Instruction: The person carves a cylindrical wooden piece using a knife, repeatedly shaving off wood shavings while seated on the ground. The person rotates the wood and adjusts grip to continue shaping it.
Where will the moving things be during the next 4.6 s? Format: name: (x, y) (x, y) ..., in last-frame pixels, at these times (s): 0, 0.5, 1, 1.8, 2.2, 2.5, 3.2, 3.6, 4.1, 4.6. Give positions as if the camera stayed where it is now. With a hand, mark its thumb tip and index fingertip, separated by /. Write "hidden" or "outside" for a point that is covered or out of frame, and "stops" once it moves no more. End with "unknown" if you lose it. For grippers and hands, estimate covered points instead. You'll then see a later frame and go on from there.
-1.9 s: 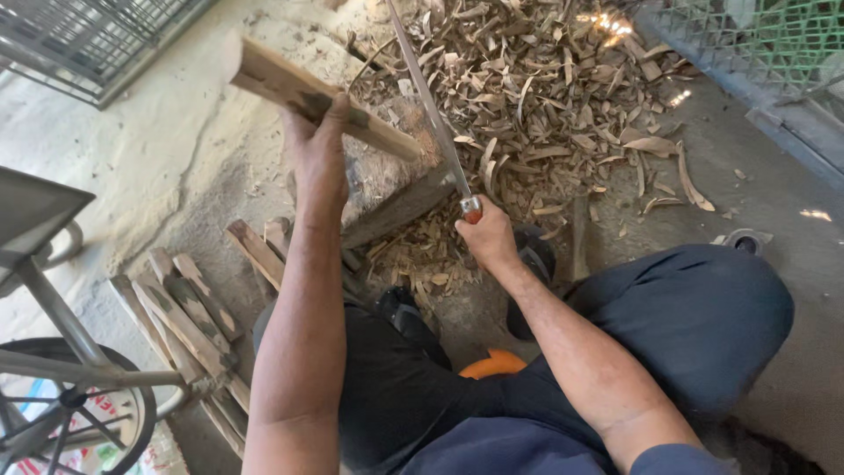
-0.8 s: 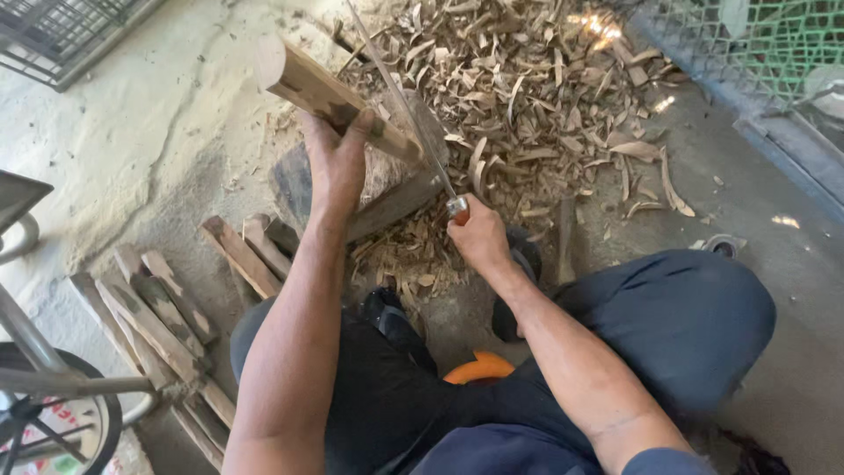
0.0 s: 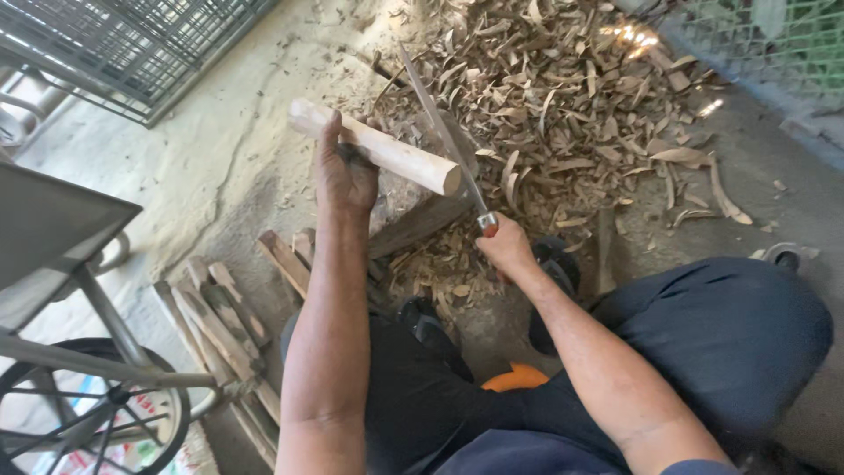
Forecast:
carved wooden stick: (374, 146) (344, 158) (369, 151) (379, 128) (374, 120) (369, 115) (354, 119) (357, 115) (374, 109) (376, 105)
long knife with red handle: (448, 145) (440, 156) (442, 148) (459, 158) (462, 149) (474, 150) (466, 140) (470, 128) (453, 104) (448, 114)
left hand: (331, 116)/(344, 116) (312, 133)/(315, 130) (377, 148)/(353, 131) (395, 133)/(360, 102) (393, 126)/(355, 101) (388, 114)/(341, 101) (307, 94)/(312, 87) (309, 81)/(318, 75) (391, 88)/(354, 84) (396, 88)/(348, 80)
right hand: (480, 238)/(486, 230) (474, 249)/(479, 236) (478, 237)/(486, 225) (494, 225)/(497, 210) (489, 233)/(495, 223) (493, 217)/(502, 205) (483, 233)/(492, 223) (490, 230)/(497, 223) (494, 208)/(506, 197) (498, 213)/(507, 203)

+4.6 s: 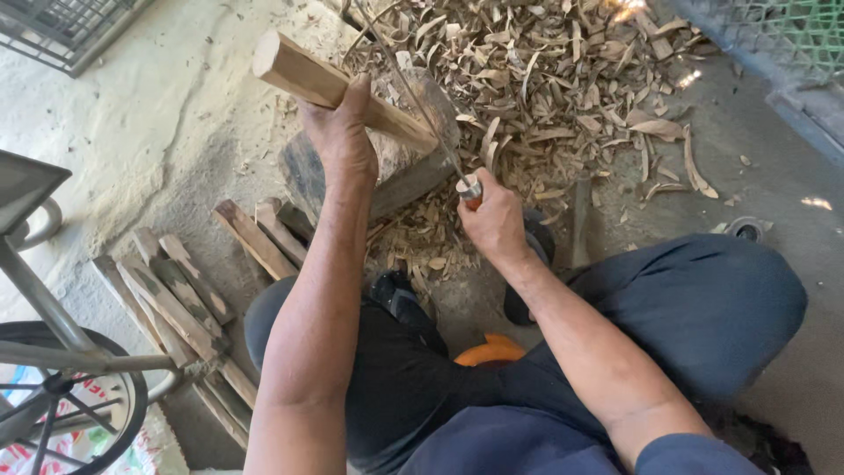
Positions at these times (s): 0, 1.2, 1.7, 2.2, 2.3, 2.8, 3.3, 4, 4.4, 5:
carved wooden stick: (346, 96) (329, 109) (351, 139) (349, 209) (343, 201) (307, 150) (323, 147) (338, 152) (336, 156) (349, 155)
long knife with red handle: (417, 103) (433, 137) (424, 97) (397, 133) (391, 144) (387, 151) (379, 133) (381, 137) (371, 150) (379, 141)
left hand: (365, 81)/(315, 69) (283, 71)/(346, 77) (329, 147)/(348, 96) (349, 176)/(365, 175) (331, 171)/(350, 177) (277, 153)/(269, 136) (299, 127)/(263, 84) (317, 139)/(282, 107) (319, 138)/(289, 105) (339, 149)/(322, 116)
right hand: (466, 201)/(474, 191) (456, 219)/(463, 207) (422, 215)/(436, 205) (419, 241)/(428, 226) (417, 247)/(423, 231) (407, 242)/(418, 225) (414, 245)/(429, 232) (419, 240)/(430, 234) (407, 249)/(413, 232) (419, 243)/(427, 229)

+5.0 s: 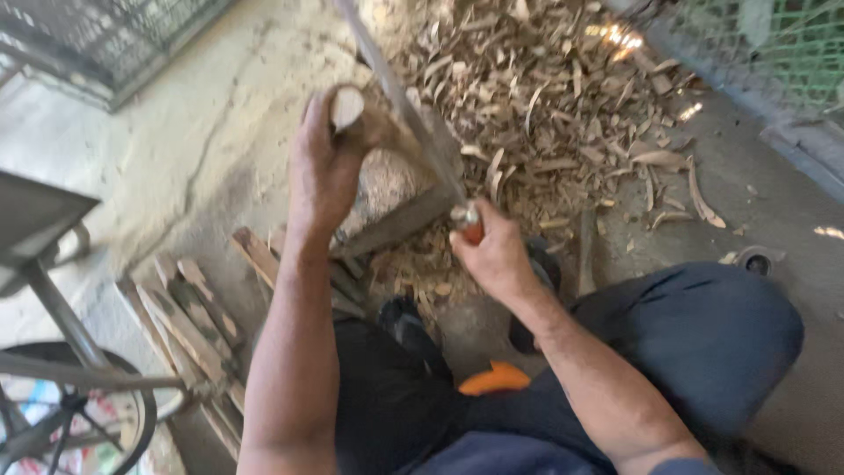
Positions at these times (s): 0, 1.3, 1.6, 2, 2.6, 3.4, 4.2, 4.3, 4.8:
carved wooden stick: (384, 131) (389, 124) (389, 125) (387, 121) (372, 116) (367, 106) (375, 110) (362, 106) (362, 105)
long knife with red handle: (413, 121) (408, 123) (419, 126) (435, 115) (424, 126) (422, 128) (444, 127) (435, 138) (413, 122)
left hand: (373, 123)/(357, 88) (375, 125)/(362, 87) (381, 131)/(358, 87) (372, 115)/(350, 80) (343, 101)/(311, 64) (343, 83)/(305, 36) (345, 90)/(309, 55) (342, 84)/(320, 58) (337, 81)/(296, 38)

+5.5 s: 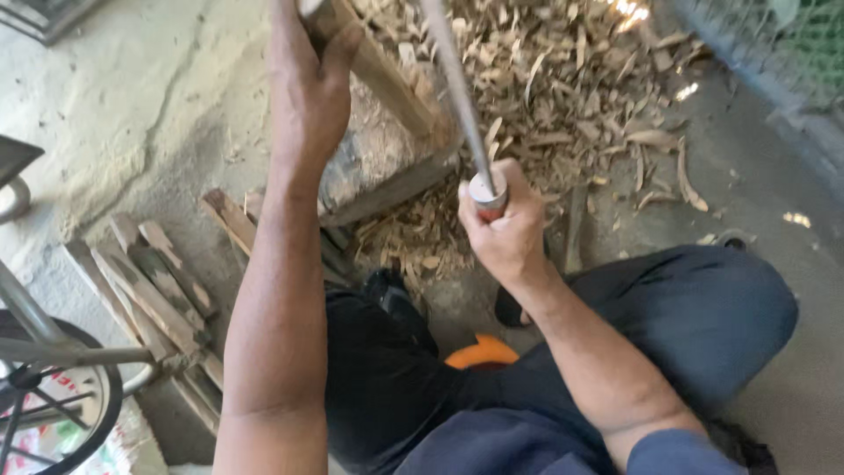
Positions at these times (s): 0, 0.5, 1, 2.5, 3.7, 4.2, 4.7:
carved wooden stick: (372, 66) (379, 64) (393, 73) (378, 86) (372, 83) (375, 89) (363, 101)
long knife with red handle: (462, 103) (439, 111) (470, 109) (434, 113) (457, 123) (466, 115) (448, 119)
left hand: (349, 38)/outside (353, 40)/outside (371, 51)/outside (349, 67)/(324, 24) (339, 64)/(305, 13) (343, 68)/(300, 10) (321, 36)/(293, 23)
right hand: (463, 198)/(475, 200) (467, 219)/(477, 199) (464, 192)/(478, 192) (458, 204)/(468, 197) (477, 199)/(487, 195) (482, 207)/(490, 204) (468, 225)/(478, 213)

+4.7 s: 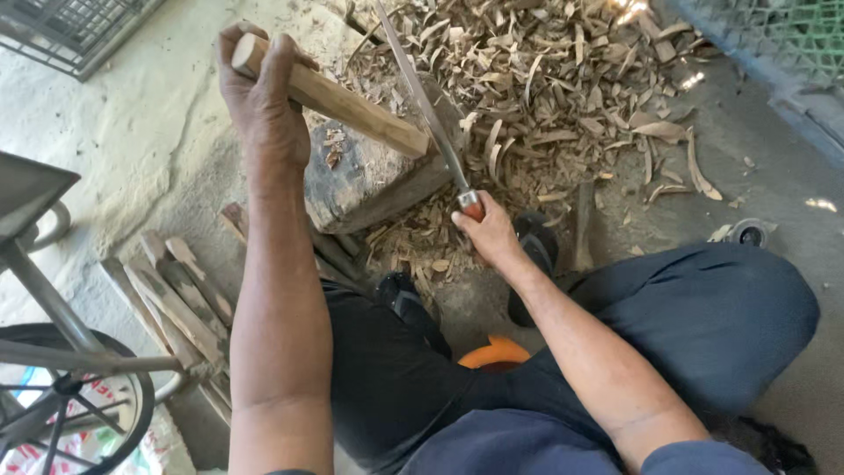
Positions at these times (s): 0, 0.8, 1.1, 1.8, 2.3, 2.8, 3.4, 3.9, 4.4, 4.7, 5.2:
carved wooden stick: (331, 99) (349, 95) (365, 91) (364, 99) (367, 96) (365, 93) (369, 99) (365, 100) (351, 101) (350, 108) (359, 106)
long knife with red handle: (430, 115) (412, 120) (426, 114) (445, 110) (425, 104) (427, 102) (438, 103) (458, 107) (437, 112) (433, 110) (407, 109)
left hand: (283, 39)/(258, 29) (310, 40)/(282, 37) (334, 47)/(297, 29) (331, 41)/(301, 31) (341, 44)/(315, 28) (343, 50)/(313, 35) (346, 50)/(310, 32) (336, 48)/(297, 20) (310, 63)/(267, 33) (311, 48)/(285, 51) (329, 53)/(308, 55)
right hand: (456, 218)/(467, 205) (453, 212)/(465, 192) (454, 206)/(467, 195) (468, 207)/(476, 199) (468, 208)/(474, 198) (468, 212)/(471, 197) (477, 204)/(482, 192) (482, 202)/(486, 189) (474, 219)/(482, 210) (468, 215)/(478, 203) (458, 214)/(461, 201)

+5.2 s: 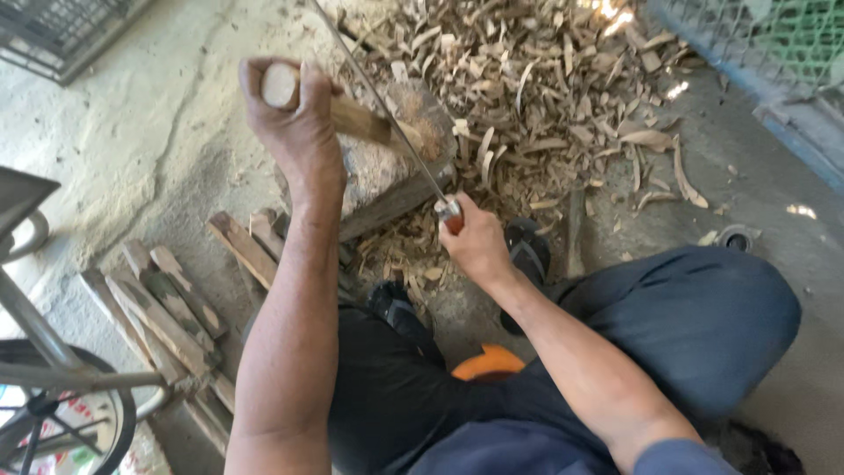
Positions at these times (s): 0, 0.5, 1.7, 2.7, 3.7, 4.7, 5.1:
long knife with red handle: (392, 119) (419, 115) (410, 128) (419, 130) (411, 125) (446, 125) (422, 109)
left hand: (313, 66)/(293, 68) (320, 72)/(301, 71) (328, 65)/(284, 42) (326, 60)/(283, 38) (324, 56)/(298, 45) (325, 63)/(282, 33) (288, 42)/(258, 52)
right hand: (442, 221)/(446, 208) (452, 218)/(461, 208) (450, 217)/(458, 202) (457, 220)/(461, 212) (459, 223)/(469, 207) (462, 209)/(467, 210) (462, 212)/(470, 199)

